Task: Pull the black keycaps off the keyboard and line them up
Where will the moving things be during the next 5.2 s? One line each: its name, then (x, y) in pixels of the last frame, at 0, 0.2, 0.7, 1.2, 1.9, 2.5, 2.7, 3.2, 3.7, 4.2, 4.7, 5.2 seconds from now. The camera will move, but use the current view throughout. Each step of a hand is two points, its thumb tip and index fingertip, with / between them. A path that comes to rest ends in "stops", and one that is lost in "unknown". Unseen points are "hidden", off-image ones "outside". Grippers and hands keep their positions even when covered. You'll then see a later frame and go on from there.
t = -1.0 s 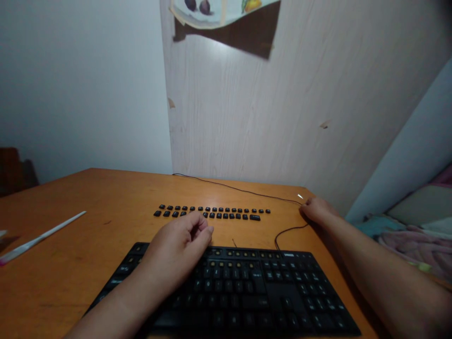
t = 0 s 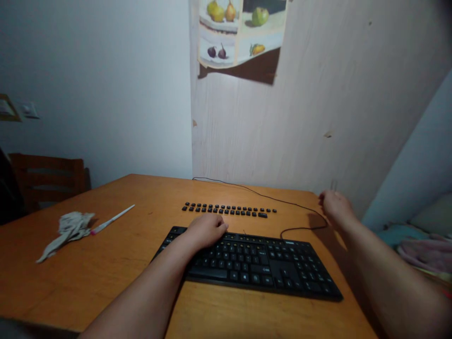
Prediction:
wire keycap puller with black handle: (328, 198) (316, 199) (303, 209) (295, 211) (284, 198) (277, 210) (278, 213) (276, 217) (275, 220) stops
left hand: (229, 225)/(222, 233) (235, 230)/(226, 235) (246, 298)/(252, 230) (241, 276)/(244, 230) (246, 280)/(246, 230) (245, 278)/(245, 229) stops
right hand: (323, 193)/(315, 198) (314, 188)/(303, 197) (305, 195)/(295, 204) (297, 199)/(290, 207) (278, 195)/(280, 200) (271, 210)/(274, 212) (269, 211)/(275, 214) (265, 215)/(271, 222) (265, 219)/(269, 225) (263, 221)/(267, 228) stops

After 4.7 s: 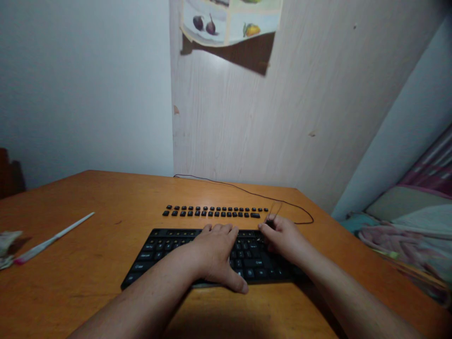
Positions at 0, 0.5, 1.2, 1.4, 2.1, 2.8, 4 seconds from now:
wire keycap puller with black handle: (270, 223) (270, 222) (271, 222) (271, 222) (270, 226) (283, 214) (269, 227)
small black keycap: hidden hidden hidden hidden hidden (265, 226) (246, 232)
left hand: (248, 296)/(240, 232) (248, 296)/(241, 231) (248, 296)/(241, 230) (248, 295)/(240, 230) (247, 295)/(241, 232) (255, 287)/(241, 234) (245, 237)/(244, 231)
right hand: (259, 225)/(262, 231) (258, 226)/(262, 230) (261, 224)/(264, 229) (261, 224)/(264, 229) (262, 226)/(264, 232) (271, 210)/(275, 217) (256, 226)/(254, 236)

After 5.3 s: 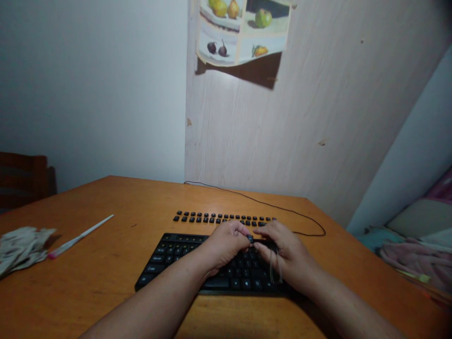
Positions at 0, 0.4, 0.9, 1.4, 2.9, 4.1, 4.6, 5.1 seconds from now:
wire keycap puller with black handle: (270, 247) (270, 248) (288, 228) (287, 226) (273, 219) (271, 221) stops
small black keycap: (251, 241) (252, 242) (261, 228) (261, 228) (261, 228) (261, 228) (261, 229) hidden
left hand: (250, 245)/(249, 237) (254, 249)/(252, 240) (247, 237)/(248, 233) (241, 235)/(244, 235) (242, 240)/(246, 242) stops
right hand: (259, 246)/(253, 235) (258, 249)/(255, 245) (279, 225)/(277, 227) (280, 227)/(277, 226) (270, 224)/(265, 221) (268, 225)/(264, 223) (270, 232)/(263, 229) (268, 233)/(264, 231)

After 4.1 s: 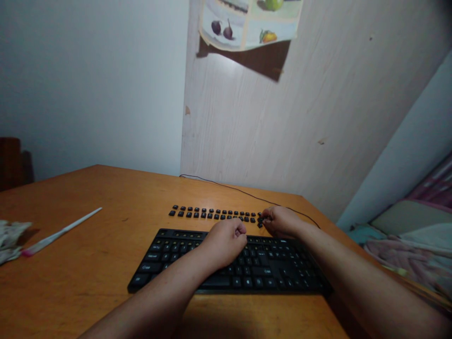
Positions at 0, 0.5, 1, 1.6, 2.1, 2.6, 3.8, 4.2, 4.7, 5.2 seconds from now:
wire keycap puller with black handle: (269, 218) (267, 219) (267, 220) (271, 219) (268, 221) (283, 212) (279, 214) (287, 213) (300, 224) (314, 224)
small black keycap: (260, 225) (260, 225) hidden hidden hidden (273, 217) (269, 220) stops
right hand: (267, 222)/(262, 220) (268, 228)/(261, 225) (266, 229)/(263, 228) (270, 226)/(267, 225) (265, 229)/(263, 228) (278, 219)/(278, 218) (272, 221)/(274, 224) (277, 218)/(280, 222) (293, 231)/(301, 235) (304, 229)/(307, 229)

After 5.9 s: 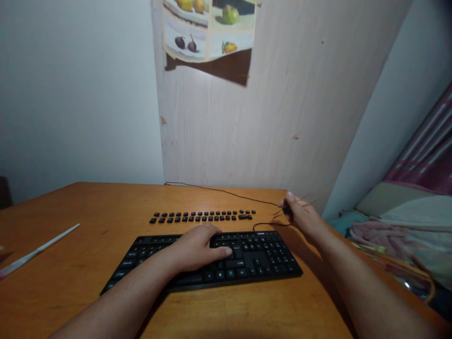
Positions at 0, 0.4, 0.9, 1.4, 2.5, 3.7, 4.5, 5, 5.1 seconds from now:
wire keycap puller with black handle: (287, 208) (275, 210) (261, 220) (259, 224) (260, 225) (257, 227) stops
left hand: (230, 251)/(224, 237) (226, 303)/(224, 235) (226, 301)/(224, 234) (225, 302)/(226, 235) (225, 298)/(225, 235) (226, 299)/(225, 237) (228, 301)/(226, 237) stops
right hand: (287, 194)/(280, 207) (268, 213)/(268, 208) (254, 222)/(256, 229) (251, 227)/(254, 234) (251, 230)/(253, 234) (249, 232)/(250, 235) (253, 231)/(253, 228) stops

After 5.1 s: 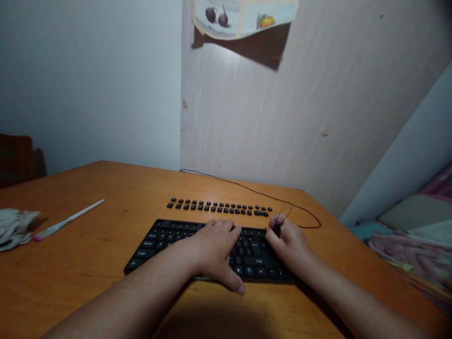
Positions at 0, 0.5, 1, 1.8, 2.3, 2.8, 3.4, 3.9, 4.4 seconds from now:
wire keycap puller with black handle: (278, 227) (293, 215) (288, 222) (279, 234) (275, 237) (273, 238) (298, 212) (286, 215) (286, 213)
small black keycap: hidden (275, 226) (255, 231) (256, 233) (253, 229) (253, 230) (283, 208) (274, 213) (276, 213)
left hand: (247, 300)/(244, 231) (246, 301)/(244, 232) (261, 248)/(256, 226) (257, 244)/(257, 235) (255, 237)/(254, 228) (256, 235)/(255, 228) (237, 222)/(239, 224) (235, 225)/(236, 229) (236, 226)/(235, 231)
right hand: (271, 231)/(271, 228) (281, 217)/(285, 215) (273, 222)/(278, 222) (265, 235)/(263, 242) (263, 234)/(255, 225) (260, 238)/(255, 232) (285, 212)/(285, 210) (276, 217)/(276, 214) (276, 218)/(277, 217)

